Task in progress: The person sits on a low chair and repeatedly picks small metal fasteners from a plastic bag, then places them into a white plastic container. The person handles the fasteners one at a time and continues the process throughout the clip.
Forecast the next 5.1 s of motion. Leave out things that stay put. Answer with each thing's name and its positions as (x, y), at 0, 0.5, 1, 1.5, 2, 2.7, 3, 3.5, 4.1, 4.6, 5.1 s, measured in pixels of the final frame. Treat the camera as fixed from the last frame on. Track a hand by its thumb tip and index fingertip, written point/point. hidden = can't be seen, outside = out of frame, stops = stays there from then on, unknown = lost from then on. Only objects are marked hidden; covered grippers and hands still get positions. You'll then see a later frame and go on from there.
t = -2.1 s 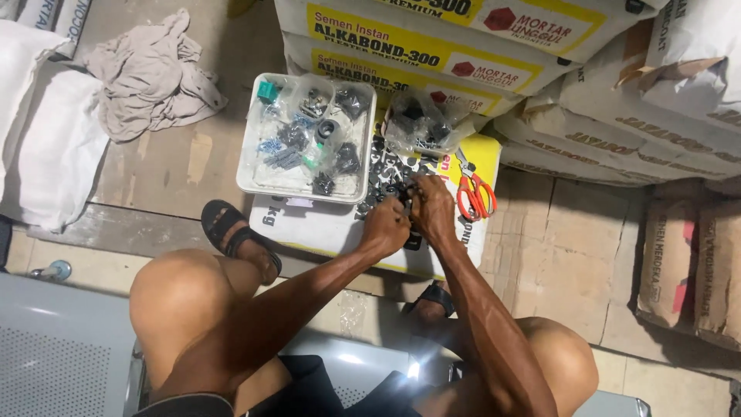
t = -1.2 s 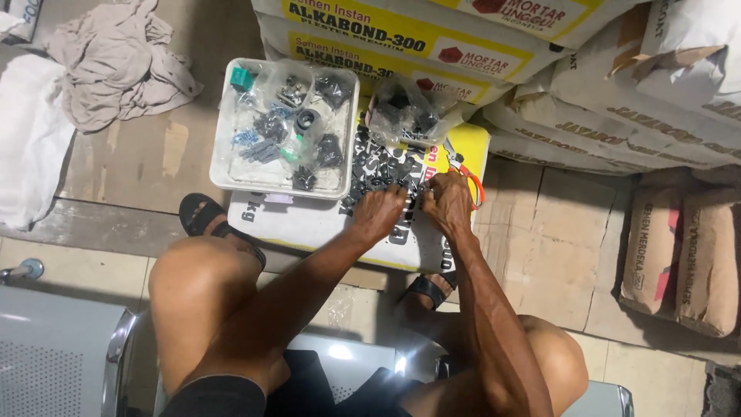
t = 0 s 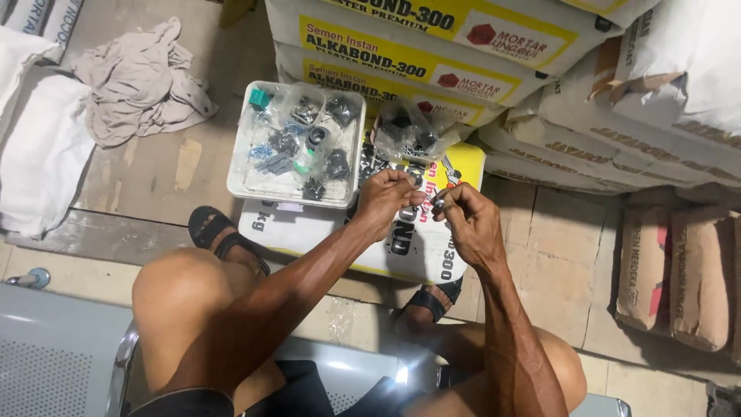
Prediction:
small metal washer: (439, 203) (423, 201) (428, 197) (428, 193) (438, 194) (420, 186) hidden hidden hidden hidden hidden
left hand: (412, 178)/(408, 178) (414, 180)/(411, 177) (417, 184)/(420, 181) (418, 186)/(421, 185) (430, 185)/(434, 183) (409, 179)/(414, 178) (400, 185)/(404, 187) (398, 198)/(402, 201) (397, 198)/(402, 200) (401, 198)/(401, 195) (404, 197)/(402, 193)
right hand: (445, 203)/(439, 211) (431, 201)/(429, 208) (436, 197)/(434, 205) (433, 193)/(432, 201) (445, 192)/(446, 201) (419, 194)/(419, 182) (412, 200)/(408, 195) (417, 215)/(417, 212) (414, 197)/(415, 198) (423, 203)/(418, 204) (420, 196)/(417, 198)

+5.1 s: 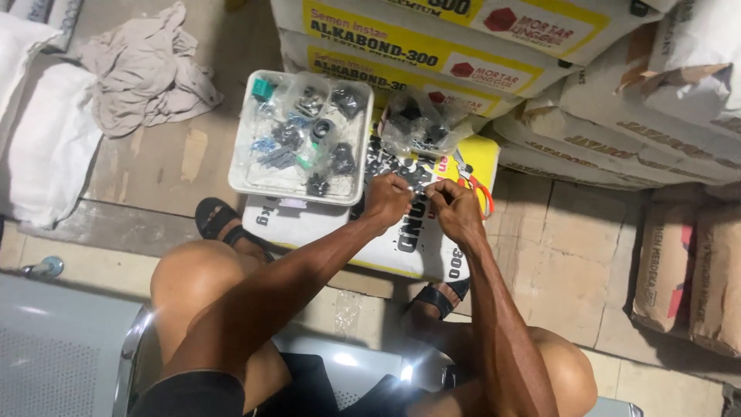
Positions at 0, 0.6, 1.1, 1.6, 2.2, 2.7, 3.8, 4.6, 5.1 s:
left hand: (410, 193)/(408, 189) (416, 184)/(418, 178) (408, 179)/(408, 173) (420, 183)/(425, 181) (402, 171)/(409, 166) (383, 153)/(392, 149) (399, 180)/(403, 184) (405, 185)/(409, 184) (405, 183)/(410, 178)
right hand: (426, 193)/(423, 195) (444, 192)/(441, 182) (431, 198)/(426, 187) (430, 191)/(425, 183) (422, 184)/(423, 184) (414, 177)/(413, 173) (412, 191)/(412, 191) (432, 211)/(432, 206) (444, 194)/(441, 191)

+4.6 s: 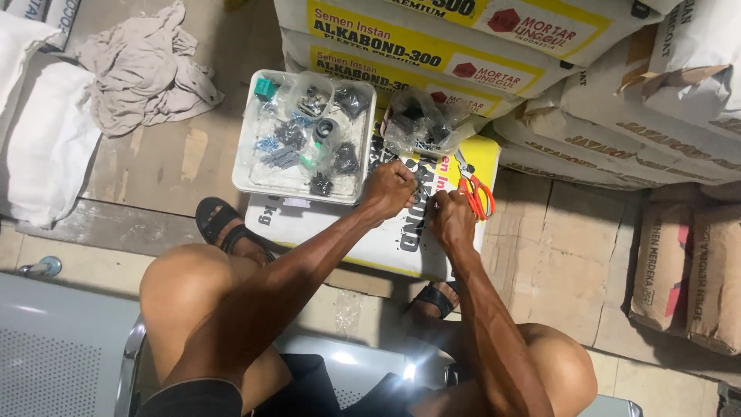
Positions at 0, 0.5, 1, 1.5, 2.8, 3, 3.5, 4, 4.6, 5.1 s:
left hand: (410, 183)/(414, 182) (411, 181)/(415, 176) (415, 177)/(417, 172) (426, 191)/(431, 193) (408, 169)/(413, 168) (405, 171)/(412, 169) (403, 172)/(409, 172) (408, 174)/(413, 175) (416, 185)/(417, 182) (410, 182)/(414, 178)
right hand: (435, 210)/(435, 205) (449, 193)/(445, 190) (437, 197)/(430, 195) (436, 197)/(430, 197) (416, 188)/(418, 182) (413, 188)/(415, 186) (413, 191)/(414, 188) (411, 192)/(415, 188) (429, 186)/(427, 187) (440, 203)/(441, 200)

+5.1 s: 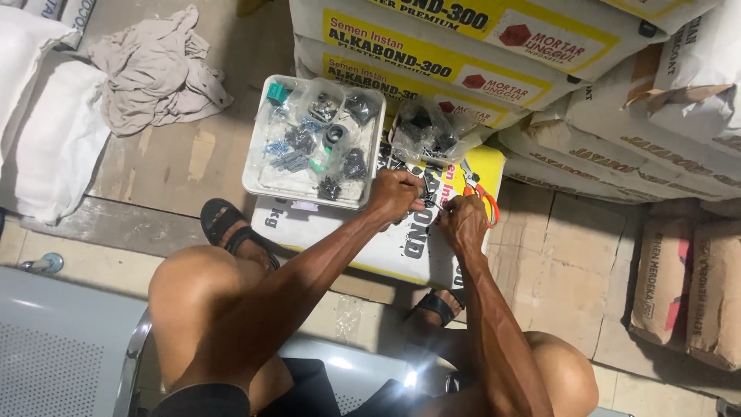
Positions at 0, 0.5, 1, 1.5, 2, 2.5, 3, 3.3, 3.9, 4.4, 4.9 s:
left hand: (418, 190)/(422, 186) (414, 185)/(417, 183) (415, 186)/(421, 183) (421, 198)/(429, 201) (429, 178)/(436, 176) (430, 206)/(430, 205) (400, 209)/(395, 210) (390, 230)/(388, 231) (384, 231)/(385, 231) (413, 209)/(417, 206) (416, 199)/(418, 193)
right hand: (444, 211)/(446, 209) (438, 201)/(437, 199) (433, 207)/(431, 206) (431, 212)/(424, 211) (440, 195)/(444, 173) (432, 194)/(434, 190) (439, 215)/(444, 215) (441, 219)/(443, 218) (443, 218)/(440, 215) (445, 216)/(437, 217) (433, 216)/(427, 213)

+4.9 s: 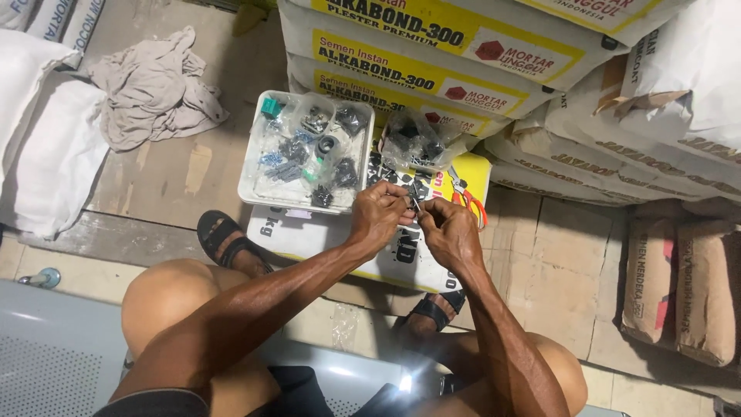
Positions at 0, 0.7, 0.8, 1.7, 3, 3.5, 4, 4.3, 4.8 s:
small dark screw: (415, 204) (430, 177) (430, 182) (401, 166) hidden hidden hidden hidden hidden
small metal washer: hidden hidden hidden hidden (444, 209) (428, 204) (437, 201) (438, 209) hidden
left hand: (406, 199)/(408, 194) (415, 181)/(420, 180) (418, 176)/(425, 172) (412, 168)/(417, 165) (422, 204)/(427, 207) (418, 205)/(419, 209) (431, 196)/(433, 197) (420, 190)/(420, 194) (406, 189)/(410, 194)
right hand: (422, 215)/(417, 213) (429, 198)/(439, 174) (430, 201)/(436, 173) (433, 212)/(432, 204) (439, 209)/(443, 204) (426, 209)/(427, 201) (433, 204)/(444, 198) (431, 214)/(443, 204) (444, 214)/(446, 211)

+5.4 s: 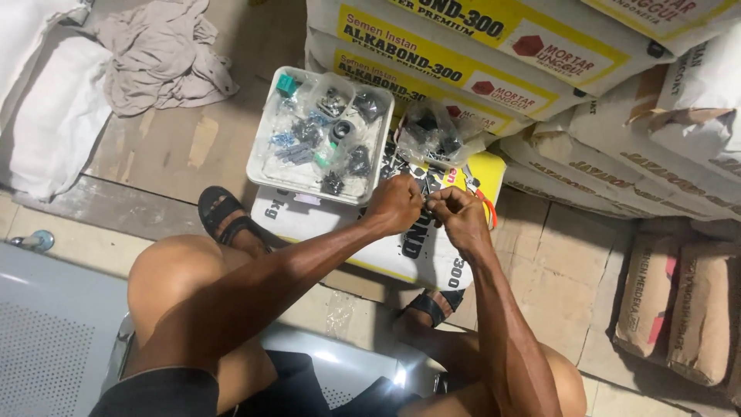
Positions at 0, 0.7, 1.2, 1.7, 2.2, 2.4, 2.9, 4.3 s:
small metal washer: hidden hidden (460, 190) (452, 189) (448, 204) (453, 200) (450, 209) hidden
left hand: (417, 199)/(418, 198) (426, 197)/(427, 197) (450, 189)/(452, 189) (449, 187)/(444, 193) (440, 198)/(437, 203) (447, 192)/(447, 195) (445, 193)/(448, 198) (424, 184)/(427, 188)
right hand: (432, 206)/(430, 199) (439, 204)/(436, 202) (463, 194)/(465, 186) (451, 193)/(452, 181) (446, 211)/(450, 206) (452, 207)/(458, 205) (446, 210)/(453, 207) (442, 199)/(443, 190)

